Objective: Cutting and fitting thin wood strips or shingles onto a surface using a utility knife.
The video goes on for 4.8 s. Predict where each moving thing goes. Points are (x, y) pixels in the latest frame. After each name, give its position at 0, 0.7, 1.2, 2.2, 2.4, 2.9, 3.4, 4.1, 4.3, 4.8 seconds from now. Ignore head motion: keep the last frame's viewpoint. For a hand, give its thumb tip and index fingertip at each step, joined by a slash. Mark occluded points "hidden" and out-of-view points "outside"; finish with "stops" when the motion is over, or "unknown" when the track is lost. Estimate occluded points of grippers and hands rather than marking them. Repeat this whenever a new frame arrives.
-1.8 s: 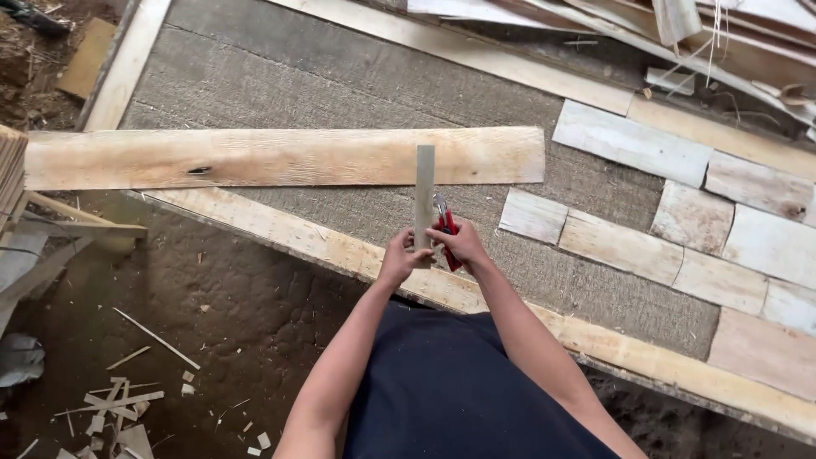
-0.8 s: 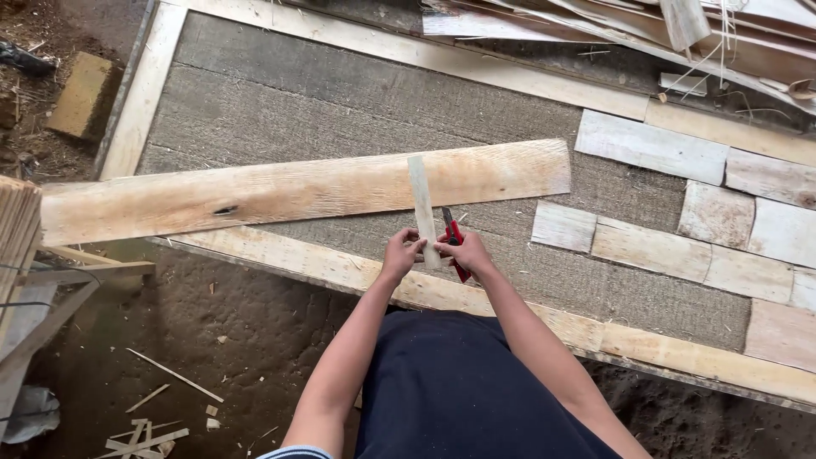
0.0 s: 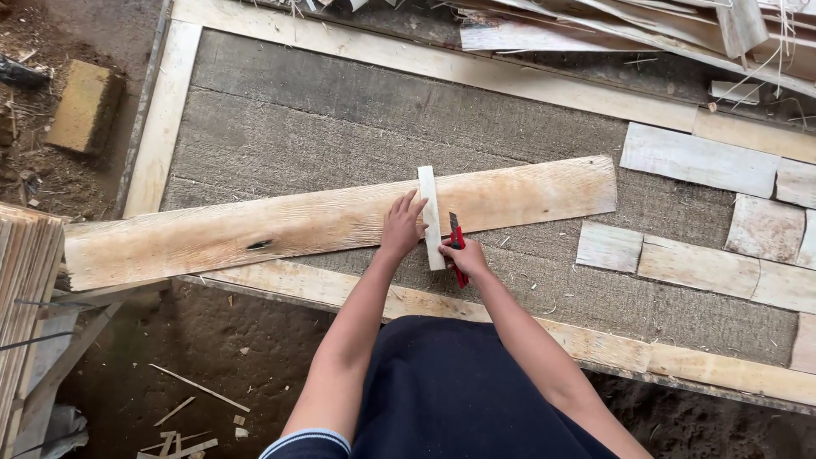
red utility knife: (456, 247) (455, 244) (455, 242) (455, 237) (455, 236) (457, 226) (441, 194) (437, 193) (439, 208) (444, 252)
right hand: (439, 247)/(441, 243) (437, 246)/(440, 242) (438, 245)/(441, 242) (438, 244)/(443, 240) (439, 244)/(443, 240) (443, 236)/(446, 236) (431, 206)/(442, 206) (427, 206)/(436, 209) (431, 225)/(438, 227) (437, 267)/(444, 270)

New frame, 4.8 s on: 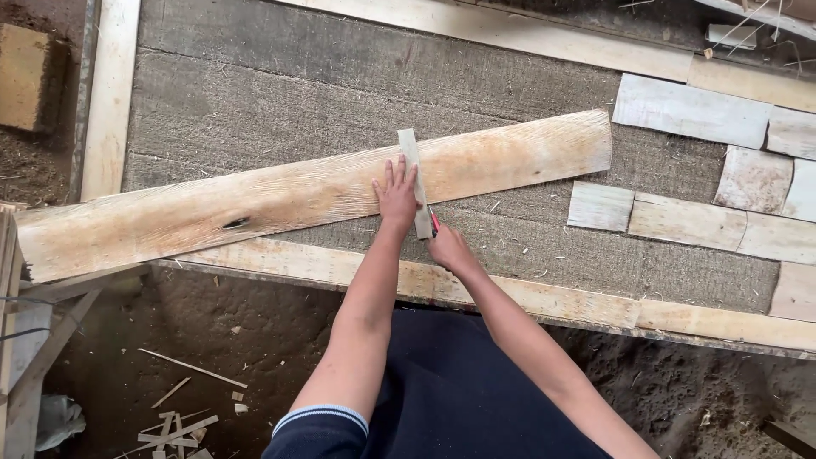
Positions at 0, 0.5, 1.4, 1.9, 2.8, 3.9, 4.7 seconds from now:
red utility knife: (435, 223) (439, 182) (426, 175) (434, 225) (426, 155) (424, 158) (430, 190)
right hand: (429, 239)/(435, 242) (430, 193)/(437, 194) (416, 186)/(425, 187) (425, 237)/(435, 236) (420, 166)/(431, 167) (415, 171)/(428, 171) (422, 201)/(433, 200)

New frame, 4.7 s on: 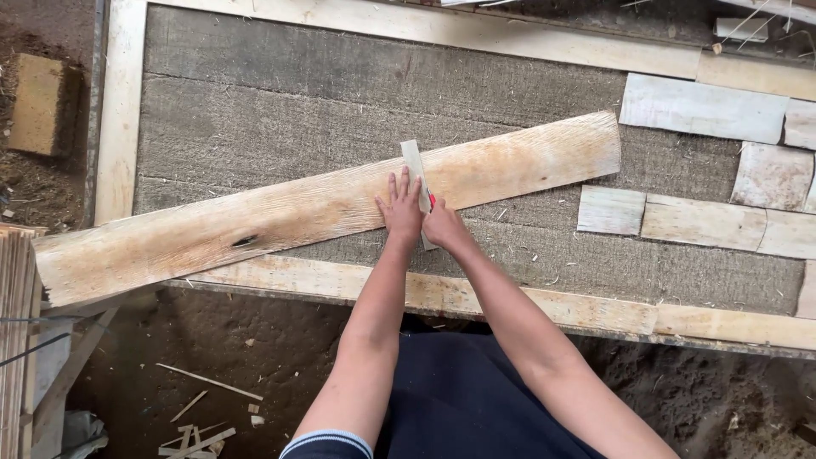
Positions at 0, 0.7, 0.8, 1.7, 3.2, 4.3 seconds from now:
red utility knife: (432, 201) (440, 234) (442, 234) (479, 238) (474, 240) (486, 243)
short narrow pale wood strip: (421, 195) (421, 192) (420, 194) (379, 173) (366, 114) (366, 114)
long wood veneer sheet with dark knot: (314, 209) (314, 209) (314, 209) (314, 209) (317, 201) (375, 238)
left hand: (422, 215)/(419, 180) (426, 217)/(420, 178) (425, 218)/(419, 179) (378, 188)/(385, 162) (410, 176)/(398, 151) (470, 177)/(454, 192)
right hand: (424, 213)/(436, 212) (429, 251)/(440, 249) (431, 254)/(440, 254) (469, 234)/(468, 238) (477, 256)/(478, 237) (531, 168)/(536, 187)

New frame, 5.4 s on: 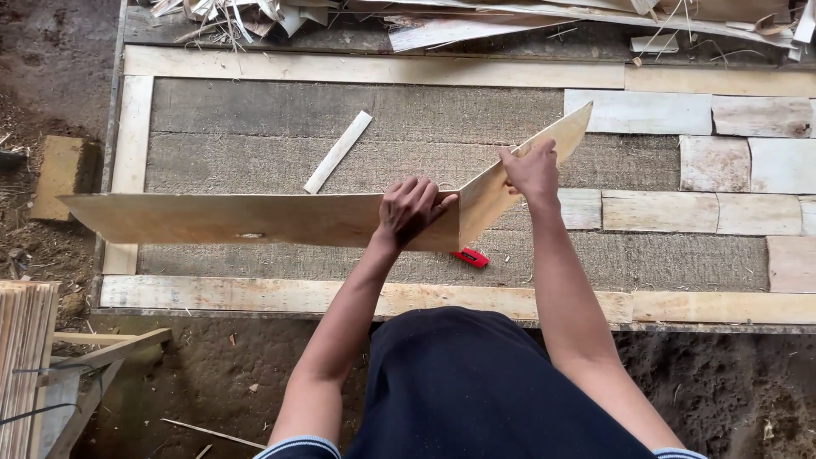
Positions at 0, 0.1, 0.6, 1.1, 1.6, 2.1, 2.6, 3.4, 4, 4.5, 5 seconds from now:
red utility knife: (469, 256) (469, 256) (469, 256) (469, 256) (469, 256) (469, 256) (463, 252) (443, 210) (415, 178) (413, 178) (414, 185)
long wood veneer sheet with dark knot: (347, 219) (345, 213) (337, 185) (325, 203) (321, 201) (315, 199) (310, 203) (297, 209) (291, 209) stops
left hand: (453, 196)/(430, 198) (453, 194)/(429, 198) (401, 198)/(407, 191) (393, 217)/(399, 188) (393, 215)/(398, 187) (385, 217)/(383, 170) (363, 187)/(355, 164) (363, 173)/(357, 178) stops
right hand: (500, 155)/(534, 152) (504, 151)/(535, 147) (506, 156)/(528, 141) (477, 196)/(495, 181) (451, 200)/(467, 185) (469, 190)/(487, 188) (443, 230)/(457, 225) (427, 192)/(429, 204) (406, 169)/(412, 184) (404, 172)/(410, 187) (402, 180)/(410, 193)

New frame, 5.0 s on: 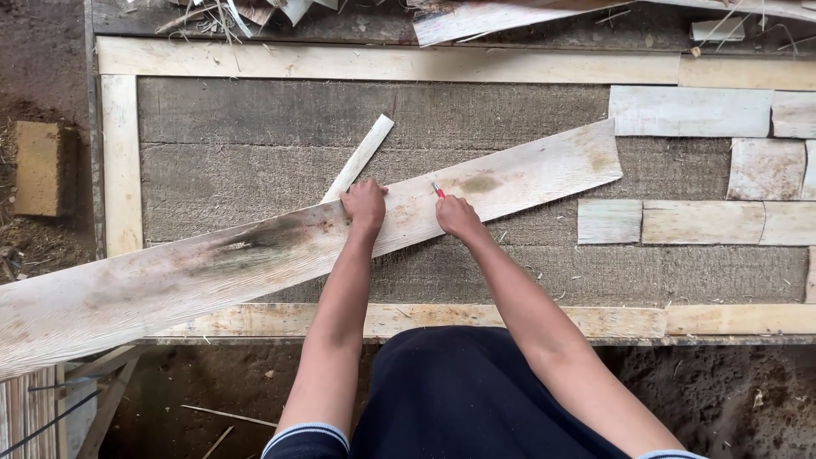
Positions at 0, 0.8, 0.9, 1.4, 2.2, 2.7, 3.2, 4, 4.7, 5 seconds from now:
red utility knife: (441, 195) (445, 208) (443, 206) (447, 218) (453, 237) (457, 249) (473, 263) (464, 289) stops
long wood veneer sheet with dark knot: (312, 242) (336, 238) (336, 238) (336, 238) (336, 238) (336, 238) (336, 240) (336, 263) (338, 273) (331, 267)
left hand: (389, 192)/(379, 194) (409, 203)/(402, 176) (428, 230)/(429, 188) (430, 231)/(429, 189) (432, 231)/(428, 190) (432, 231)/(430, 191) (425, 218)/(415, 179) (434, 189)/(421, 199) (427, 187)/(417, 197) (420, 190)/(411, 194)
right hand: (437, 206)/(442, 215) (439, 218)/(444, 230) (439, 218)/(445, 229) (440, 227)/(447, 238) (448, 248)/(453, 258) (452, 260)/(454, 269) (469, 271)/(477, 257) (464, 178)/(473, 174) (458, 178)/(465, 179) (454, 189)/(462, 177)

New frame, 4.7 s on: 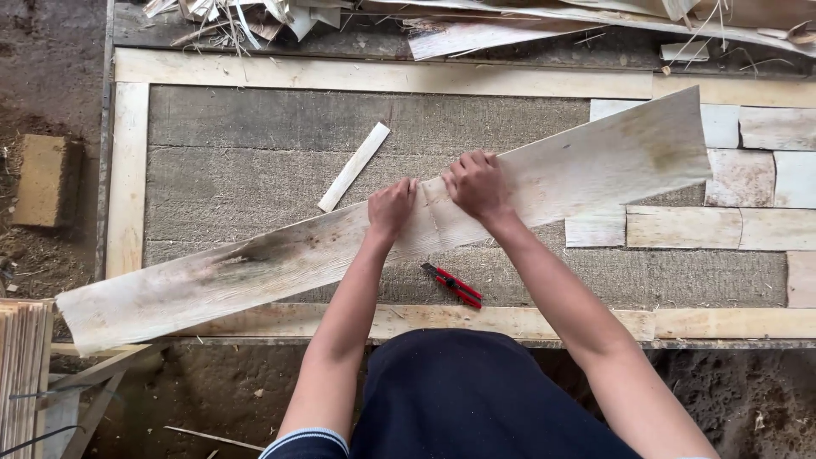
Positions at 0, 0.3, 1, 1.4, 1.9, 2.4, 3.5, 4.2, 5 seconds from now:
red utility knife: (454, 284) (454, 284) (451, 272) (441, 220) (416, 192) (414, 192) (420, 209) (497, 247) (620, 259)
long wood veneer sheet with dark knot: (331, 246) (326, 244) (301, 240) stops
short wide wood veneer piece: hidden hidden hidden hidden hidden hidden (510, 184) (510, 184) (537, 216)
left hand: (419, 184)/(409, 195) (413, 189)/(403, 194) (408, 229)/(400, 192) (413, 236)/(398, 191) (413, 235)/(397, 191) (412, 234)/(397, 191) (411, 233)/(397, 189) (445, 223)/(428, 178) (453, 219)/(456, 225)
right hand: (448, 174)/(454, 175) (445, 188)/(452, 176) (442, 274)/(448, 269) (426, 215)/(437, 217) (413, 201)/(424, 205) (413, 204)/(423, 205) (413, 228)/(424, 224) (483, 255)/(488, 255) (674, 250)/(628, 237)

